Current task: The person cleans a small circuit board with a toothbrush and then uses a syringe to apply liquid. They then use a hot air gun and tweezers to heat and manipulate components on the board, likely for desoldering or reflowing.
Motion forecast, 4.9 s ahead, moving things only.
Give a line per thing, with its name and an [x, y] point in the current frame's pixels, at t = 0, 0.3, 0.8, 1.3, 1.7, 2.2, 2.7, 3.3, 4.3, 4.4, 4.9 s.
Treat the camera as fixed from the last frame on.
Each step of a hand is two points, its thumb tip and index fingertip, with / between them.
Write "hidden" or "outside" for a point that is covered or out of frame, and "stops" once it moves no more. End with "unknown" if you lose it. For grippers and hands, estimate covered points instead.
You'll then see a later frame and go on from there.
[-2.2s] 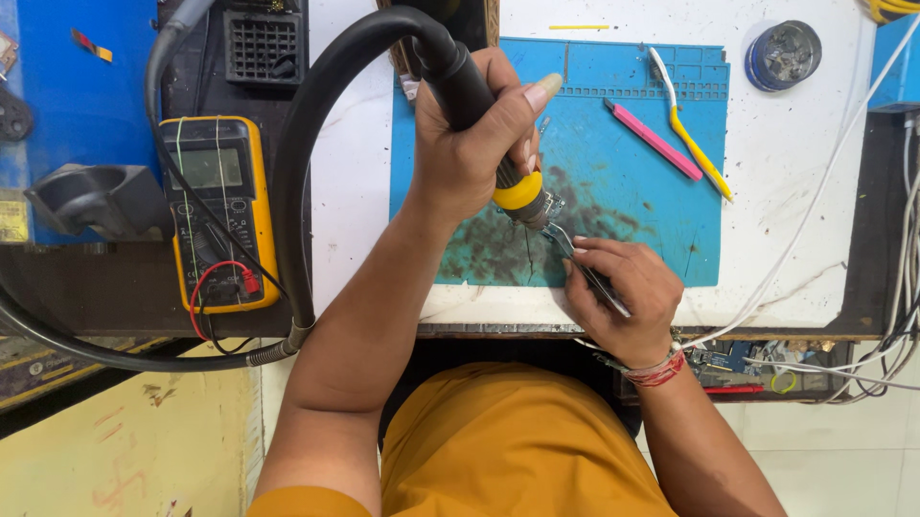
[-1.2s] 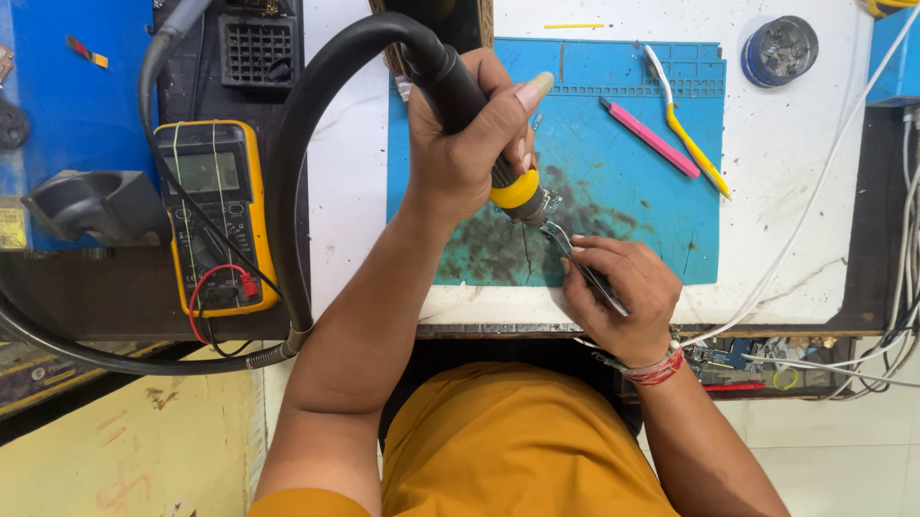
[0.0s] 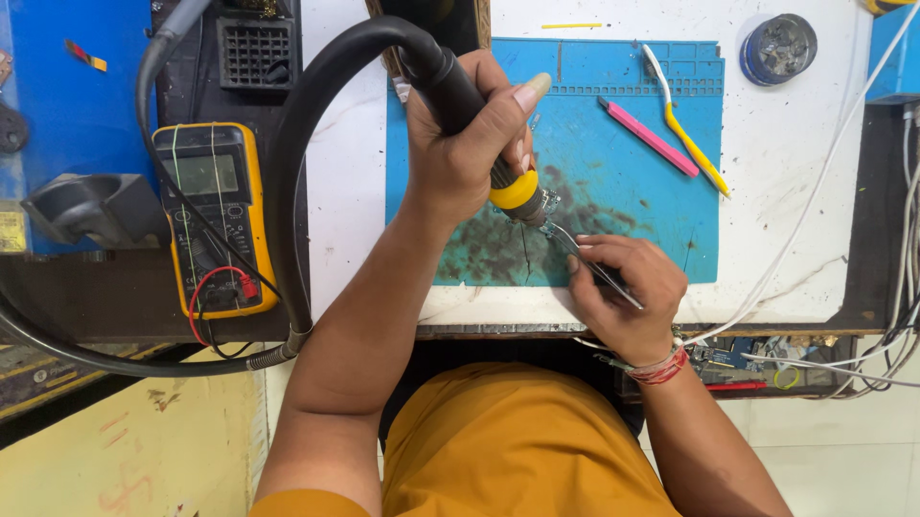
curved metal tweezers: [597, 269] [603, 264] [602, 265] [602, 262] [603, 263] [636, 237] [605, 252] stops
left hand: [532, 91]/[501, 123] [536, 94]/[505, 126] [542, 98]/[510, 126] [534, 93]/[503, 124] [531, 92]/[500, 124] [528, 89]/[497, 121] [532, 98]/[502, 129] [535, 100]/[503, 128] [536, 103]/[504, 131] [536, 103]/[504, 131] [541, 110]/[509, 138]
right hand: [576, 259]/[587, 251] [581, 255]/[592, 249] [582, 255]/[590, 250] [583, 255]/[587, 247] [582, 254]/[590, 246] [617, 235]/[623, 223] [580, 246]/[598, 241] [579, 248]/[597, 245] stops

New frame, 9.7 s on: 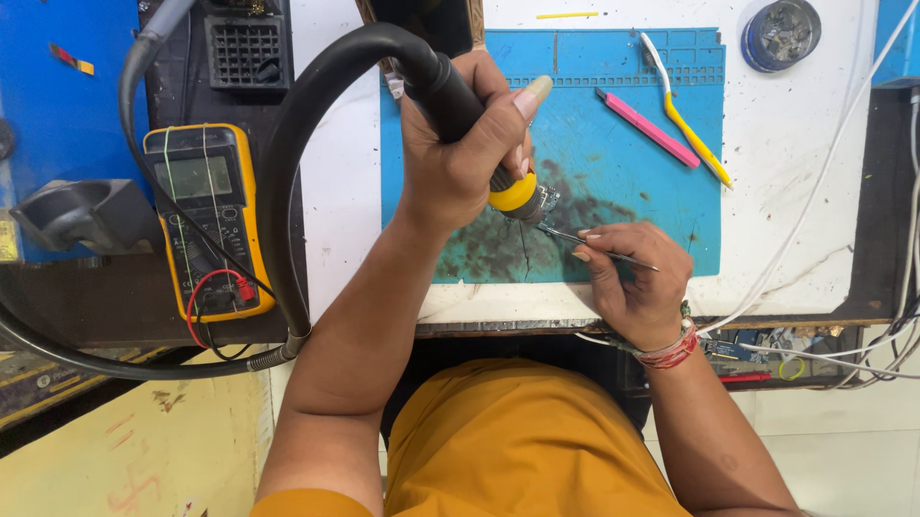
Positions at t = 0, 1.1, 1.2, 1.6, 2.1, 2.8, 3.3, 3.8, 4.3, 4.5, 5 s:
black and yellow hot air gun: [471, 131] [471, 134] [471, 134] [475, 134] [501, 145] [484, 139] [496, 147] stops
left hand: [533, 96]/[497, 127] [534, 96]/[498, 127] [535, 98]/[498, 129] [539, 101]/[502, 132] [573, 118]/[532, 152] [559, 108]/[521, 146] [570, 118]/[530, 152] stops

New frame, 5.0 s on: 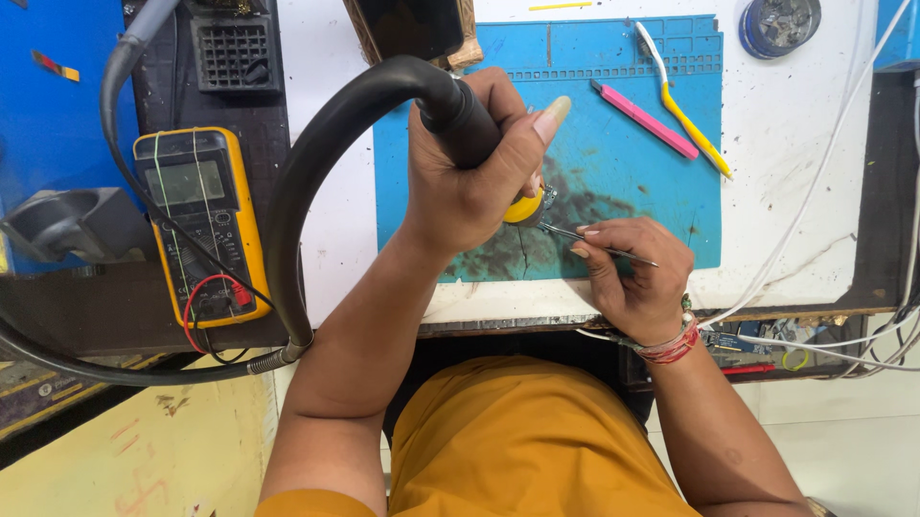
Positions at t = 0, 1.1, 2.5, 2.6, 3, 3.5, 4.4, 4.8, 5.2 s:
black and yellow hot air gun: [477, 149] [482, 151] [486, 154] [484, 153] [480, 151] [486, 153] [496, 156] [579, 149] [556, 159]

